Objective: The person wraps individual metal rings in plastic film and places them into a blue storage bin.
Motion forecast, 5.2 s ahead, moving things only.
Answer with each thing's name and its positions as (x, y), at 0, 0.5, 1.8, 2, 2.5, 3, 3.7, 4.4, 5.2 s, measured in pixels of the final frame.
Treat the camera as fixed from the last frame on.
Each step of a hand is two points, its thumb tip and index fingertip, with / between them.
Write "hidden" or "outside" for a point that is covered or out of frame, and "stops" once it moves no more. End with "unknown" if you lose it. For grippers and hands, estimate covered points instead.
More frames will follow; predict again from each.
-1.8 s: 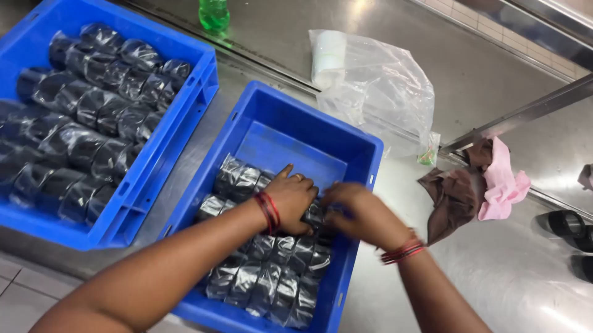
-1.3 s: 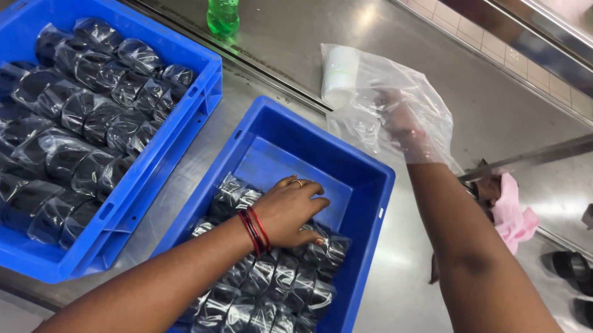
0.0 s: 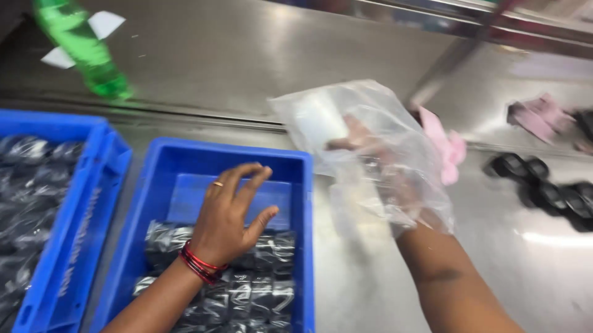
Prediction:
large clear plastic bag: (371, 148) (392, 159) (335, 113) stops
thick white bundle of plastic pouches: (320, 122) (351, 132) (378, 205) (395, 193) (402, 214) (402, 220) (411, 217) (353, 208) (400, 207)
left hand: (277, 210)/(266, 169) (297, 96)/(289, 93) (370, 165)/(382, 154) (366, 193)/(355, 181) (366, 203)/(367, 199) (373, 211)/(372, 207) (380, 246)/(376, 241) (437, 132)/(434, 130) (388, 147)/(383, 141)
right hand: (334, 149)/(338, 126) (339, 163)/(342, 127) (351, 205)/(372, 188) (360, 213)/(368, 183) (376, 184)/(363, 186) (365, 193)/(356, 188) (364, 190)/(355, 190) (332, 177)/(333, 168) (377, 194)/(365, 184)

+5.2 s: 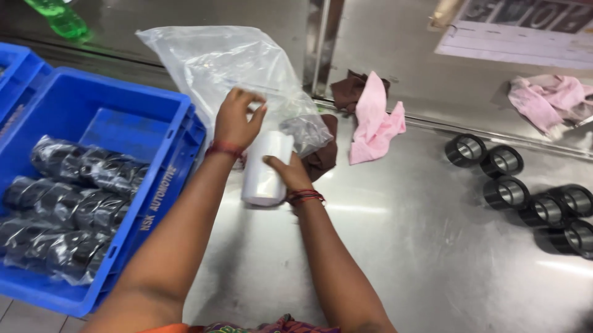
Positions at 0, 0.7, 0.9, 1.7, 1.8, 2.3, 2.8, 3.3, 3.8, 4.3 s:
thick white bundle of plastic pouches: (267, 168) (259, 141) (260, 144) (259, 125) (260, 122) (251, 131) (258, 132) (262, 130) (249, 142) (254, 133)
thin stack of clear plastic pouches: hidden hidden hidden hidden hidden hidden hidden hidden (275, 119) (293, 202)
left hand: (265, 108)/(263, 102) (252, 129)/(248, 123) (254, 144)/(243, 125) (242, 125)/(241, 118) (251, 139)/(213, 120) (229, 139)/(216, 124) (236, 147)/(217, 124) (235, 147)/(215, 123) (232, 152)/(217, 124) (309, 204)/(300, 101)
right hand: (265, 159)/(269, 151) (245, 140)/(271, 124) (255, 140)/(267, 128) (279, 121)/(284, 108) (279, 121)/(284, 109) (249, 128)/(268, 110) (252, 150)/(266, 121) (244, 154)/(267, 119) (275, 130)/(287, 106) (328, 208)/(302, 162)

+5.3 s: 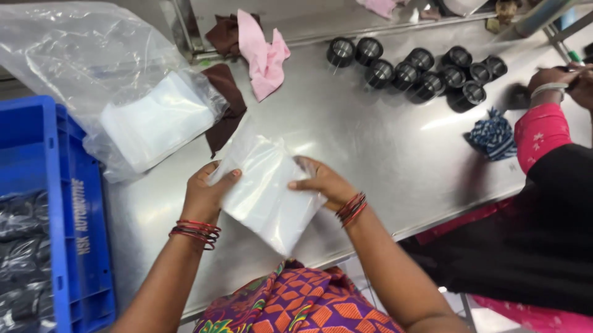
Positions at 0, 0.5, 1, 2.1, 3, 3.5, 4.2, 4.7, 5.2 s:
thin stack of clear plastic pouches: (267, 192) (258, 206) (251, 194) (266, 201) (255, 189) (259, 188) (259, 188) (259, 188) (250, 195)
black metal ring: (379, 73) (379, 73) (379, 73) (336, 155) (344, 130) (321, 116) stops
black metal ring: hidden hidden hidden hidden (410, 110) (399, 123) (353, 154) (346, 158) (376, 105)
left hand: (240, 177)/(238, 167) (236, 212)/(212, 191) (314, 189)/(314, 179) (337, 143)/(335, 138) (320, 208)/(318, 204) (337, 168)/(333, 165) (342, 143)/(340, 142) (327, 169)/(323, 158) (317, 197)/(313, 196)
right hand: (290, 186)/(288, 157) (282, 180)/(280, 155) (381, 99)/(393, 79) (324, 185)/(326, 141) (342, 156)/(342, 132) (381, 141)/(406, 117) (334, 192)/(336, 149) (338, 177)/(338, 162) (384, 136)/(404, 104)

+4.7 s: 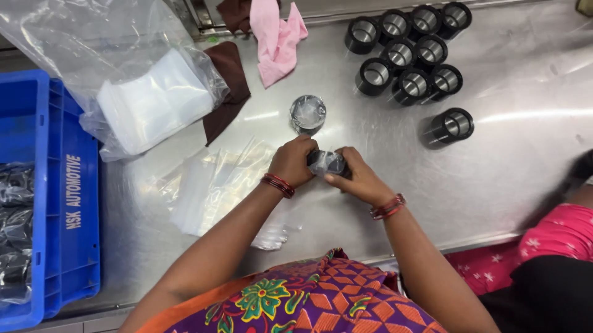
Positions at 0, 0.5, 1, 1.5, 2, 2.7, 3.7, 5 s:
thin stack of clear plastic pouches: (227, 194) (223, 191) (224, 192) (224, 192) (224, 192) (214, 199) (224, 195) (224, 195)
black metal ring: (328, 164) (289, 67) stops
black metal ring: (451, 126) (451, 126) (372, 167) (337, 178) (337, 168) (314, 102) stops
black metal ring: (373, 76) (373, 76) (373, 76) (373, 76) (373, 76) (368, 76) (334, 176) (340, 74)
black metal ring: (410, 86) (410, 86) (410, 86) (410, 86) (410, 86) (410, 86) (410, 86) (391, 122)
left hand: (319, 168)/(316, 155) (303, 199)/(298, 197) (331, 174)/(329, 170) (336, 164)/(335, 158) (320, 172)/(321, 159) (304, 195)/(302, 190) (331, 160)/(333, 156) (321, 172)/(319, 168)
right hand: (328, 180)/(331, 162) (392, 135)/(419, 99) (363, 186)/(367, 148) (316, 197)/(328, 149) (328, 184)/(335, 164) (349, 107)/(346, 59) (319, 191)/(320, 156) (374, 140)/(397, 107)

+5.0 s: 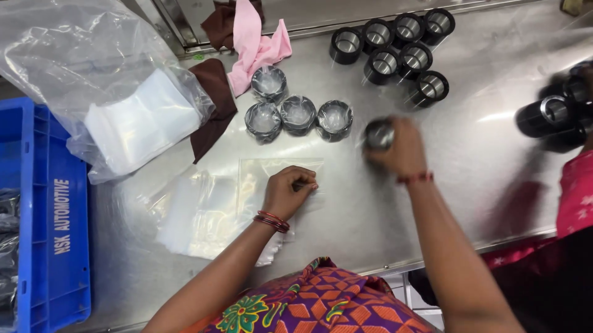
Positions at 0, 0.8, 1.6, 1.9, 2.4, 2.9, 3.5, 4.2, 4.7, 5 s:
black metal ring: (379, 135) (321, 181) (333, 124) stops
black metal ring: (430, 88) (430, 88) (430, 88) (416, 109) (299, 190) (313, 193) (333, 165) (315, 155) stops
black metal ring: (383, 64) (383, 64) (383, 64) (383, 64) (383, 64) (383, 64) (383, 64) (359, 164) (301, 211) (311, 211)
left hand: (314, 187)/(312, 183) (310, 189)/(309, 171) (298, 219)/(295, 217) (312, 196)/(310, 192) (319, 190)/(318, 188) (309, 207)/(307, 172) (293, 229)/(293, 223) (305, 209)/(305, 205) (323, 215)/(320, 210) (306, 224)/(305, 191)
right hand: (366, 153)/(386, 119) (314, 186)/(322, 168) (366, 144)/(362, 111) (401, 128)/(428, 96) (351, 177)/(352, 161) (327, 187)/(329, 180) (320, 188)/(343, 161) (354, 186)/(366, 150) (341, 227)/(329, 193) (312, 207)/(322, 197)

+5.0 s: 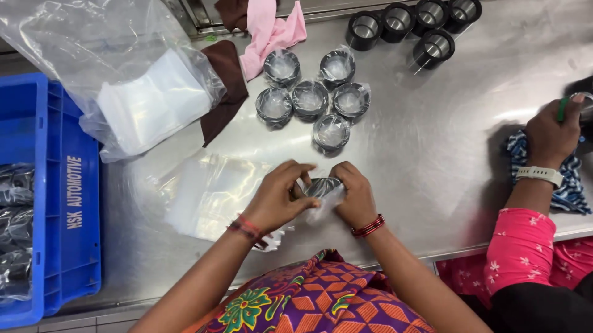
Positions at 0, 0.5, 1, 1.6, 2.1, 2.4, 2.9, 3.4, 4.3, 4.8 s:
black metal ring: (324, 191) (344, 186) (373, 126) stops
black metal ring: (434, 48) (434, 48) (429, 59) (346, 195) (327, 213) (324, 200) (361, 163) (354, 150) stops
black metal ring: (363, 31) (363, 31) (363, 31) (363, 31) (363, 31) (363, 31) (363, 31) (347, 32) (389, 199) (319, 204)
left hand: (317, 205)/(317, 172) (325, 200)/(322, 172) (305, 199)/(302, 200) (321, 187)/(321, 183) (323, 213)/(323, 202) (314, 203)/(314, 190) (291, 210)/(291, 203) (307, 210)/(307, 200) (317, 197)/(319, 196) (320, 199)/(318, 196)
right hand: (323, 189)/(333, 180) (349, 186)/(353, 177) (412, 74)/(453, 39) (352, 202)/(355, 175) (320, 207)/(325, 191) (324, 209)/(328, 187) (363, 182)/(369, 164) (350, 46)/(334, 21) (372, 214)/(390, 174) (345, 215)/(350, 179)

